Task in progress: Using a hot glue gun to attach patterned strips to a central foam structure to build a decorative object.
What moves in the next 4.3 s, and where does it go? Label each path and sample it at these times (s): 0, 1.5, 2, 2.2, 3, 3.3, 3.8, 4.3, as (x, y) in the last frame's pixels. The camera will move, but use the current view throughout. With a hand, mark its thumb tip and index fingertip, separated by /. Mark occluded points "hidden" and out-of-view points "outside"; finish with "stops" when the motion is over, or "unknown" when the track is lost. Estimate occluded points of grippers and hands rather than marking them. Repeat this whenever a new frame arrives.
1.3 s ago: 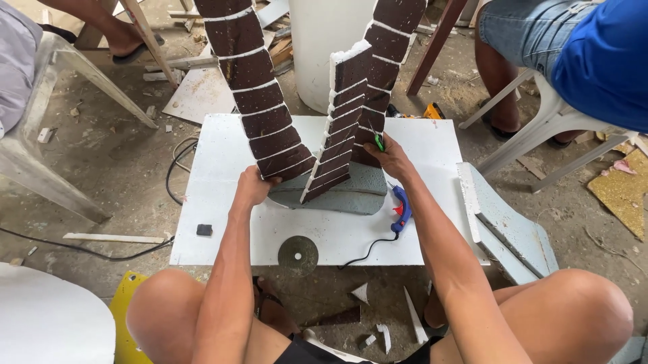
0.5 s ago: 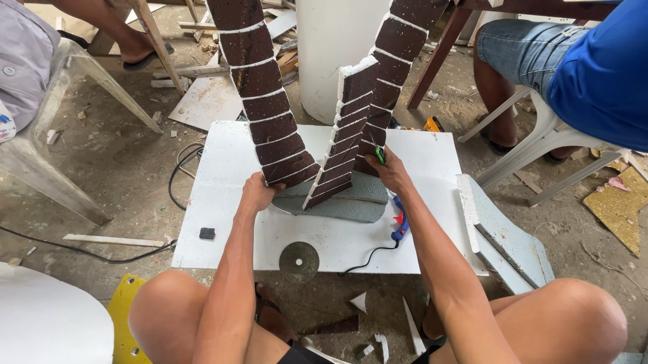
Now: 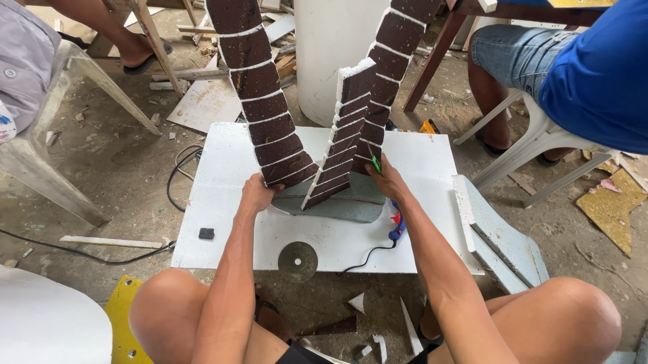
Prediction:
brown foam strip with white stripes: (261, 99) (278, 134) (280, 141) (279, 137) (283, 144) (274, 141) (272, 141) (276, 137)
brown foam strip with white stripes: (388, 77) (428, 136) (423, 146) stops
green-handled knife: (376, 163) (460, 187) (331, 235) (309, 213) (374, 232) (378, 245) stops
left hand: (282, 189)/(278, 180) (291, 210)/(283, 209) (292, 208)/(280, 206) (293, 209)/(279, 207) (292, 208)/(280, 206) (290, 210)/(278, 208) (290, 219)/(275, 199) (286, 181)/(263, 193)
right hand: (365, 162)/(369, 156) (455, 189)/(456, 202) (321, 238)/(315, 236) (300, 218)/(299, 206) (353, 243)/(359, 230) (298, 206)/(308, 174) (249, 156)/(284, 106) (247, 155)/(283, 114)

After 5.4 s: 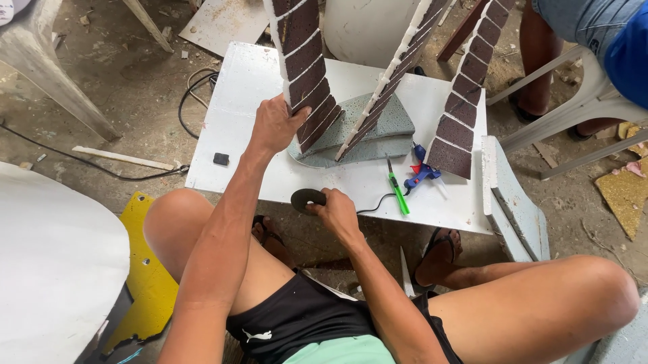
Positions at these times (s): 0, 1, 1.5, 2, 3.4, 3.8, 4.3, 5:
dark round abrasive disc: (308, 201) (308, 201) (324, 169) (329, 112) (330, 117) (330, 118) (325, 113) (329, 118)
left hand: (301, 113)/(295, 118) (300, 115)/(295, 119) (300, 114)/(289, 120) (307, 110)/(293, 118) (303, 116)/(288, 128) stops
right hand: (307, 209)/(319, 206) (308, 209)/(322, 207) (327, 176)/(318, 183) (327, 130)/(359, 104) (332, 137)/(355, 106) (330, 137)/(356, 105) (331, 133)/(357, 100) (310, 144)/(335, 117)

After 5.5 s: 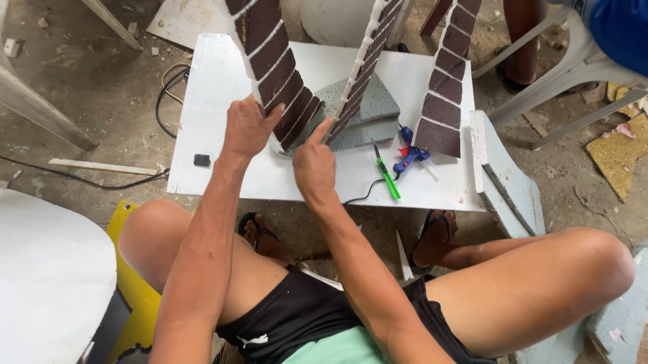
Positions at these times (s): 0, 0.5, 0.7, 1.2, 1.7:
brown foam strip with white stripes: (273, 65) (276, 65) (275, 63) (277, 70) (253, 72)
dark round abrasive disc: (308, 104) (306, 101) (304, 97) (304, 103) (294, 176)
left hand: (281, 106)/(266, 120) (279, 106)/(264, 123) (280, 105)/(264, 123) (281, 107)/(266, 122) (262, 86)/(256, 97)
right hand: (307, 152)/(328, 121) (317, 121)/(338, 81) (314, 121)/(336, 78) (311, 118)/(337, 80) (302, 185)/(308, 153)

